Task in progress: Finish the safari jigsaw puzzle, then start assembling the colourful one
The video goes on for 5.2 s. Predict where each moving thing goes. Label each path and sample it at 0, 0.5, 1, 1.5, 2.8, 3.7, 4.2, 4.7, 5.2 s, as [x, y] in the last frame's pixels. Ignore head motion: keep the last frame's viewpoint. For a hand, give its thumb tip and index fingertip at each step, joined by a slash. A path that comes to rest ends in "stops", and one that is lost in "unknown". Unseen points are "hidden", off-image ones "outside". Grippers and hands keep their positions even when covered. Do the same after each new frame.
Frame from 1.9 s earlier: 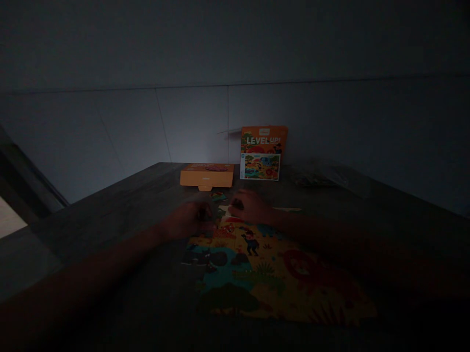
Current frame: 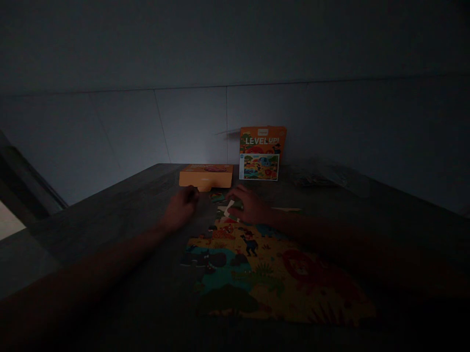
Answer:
green and cream treetop puzzle piece: [228, 209] [234, 213] [216, 207] [213, 207] [215, 212] stops
orange giraffe puzzle piece: hidden hidden hidden hidden [245, 195] [245, 195] [241, 197] [240, 196] [223, 205]
left hand: [198, 194]/[197, 201] [230, 230]/[233, 226] [213, 201]/[213, 201] [209, 203]/[213, 198] [206, 216]/[213, 216] [204, 215]/[213, 217] [204, 215]/[213, 216] [203, 215]/[212, 216] [217, 215]/[218, 214]
right hand: [230, 210]/[228, 201] [233, 201]/[228, 205] [228, 211]/[222, 213] [228, 212]/[220, 212] [231, 214]/[220, 214] [231, 214]/[219, 213] [245, 200]/[247, 194] [241, 198]/[238, 187] [229, 203]/[225, 198]

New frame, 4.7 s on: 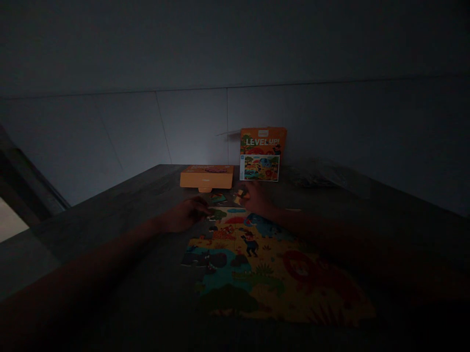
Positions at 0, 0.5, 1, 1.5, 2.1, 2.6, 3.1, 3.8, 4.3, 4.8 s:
orange giraffe puzzle piece: [241, 197] [224, 205] [219, 206] [209, 220] [205, 226] [203, 227] [203, 229] [203, 229] [203, 231] hidden
left hand: [204, 216]/[213, 217] [217, 216]/[218, 214] [215, 203]/[214, 198] [212, 203]/[211, 205] [206, 218]/[203, 221] [202, 218]/[198, 226] [201, 223]/[203, 224] [206, 229]/[204, 224] [205, 229]/[205, 223] [199, 252]/[208, 230]
right hand: [242, 199]/[239, 188] [230, 204]/[226, 198] [228, 211]/[223, 202] [228, 230]/[215, 225] [229, 234]/[213, 229] [229, 234]/[211, 230] [231, 233]/[211, 229] [230, 234]/[214, 226] [230, 235]/[216, 226] [216, 205]/[218, 197]

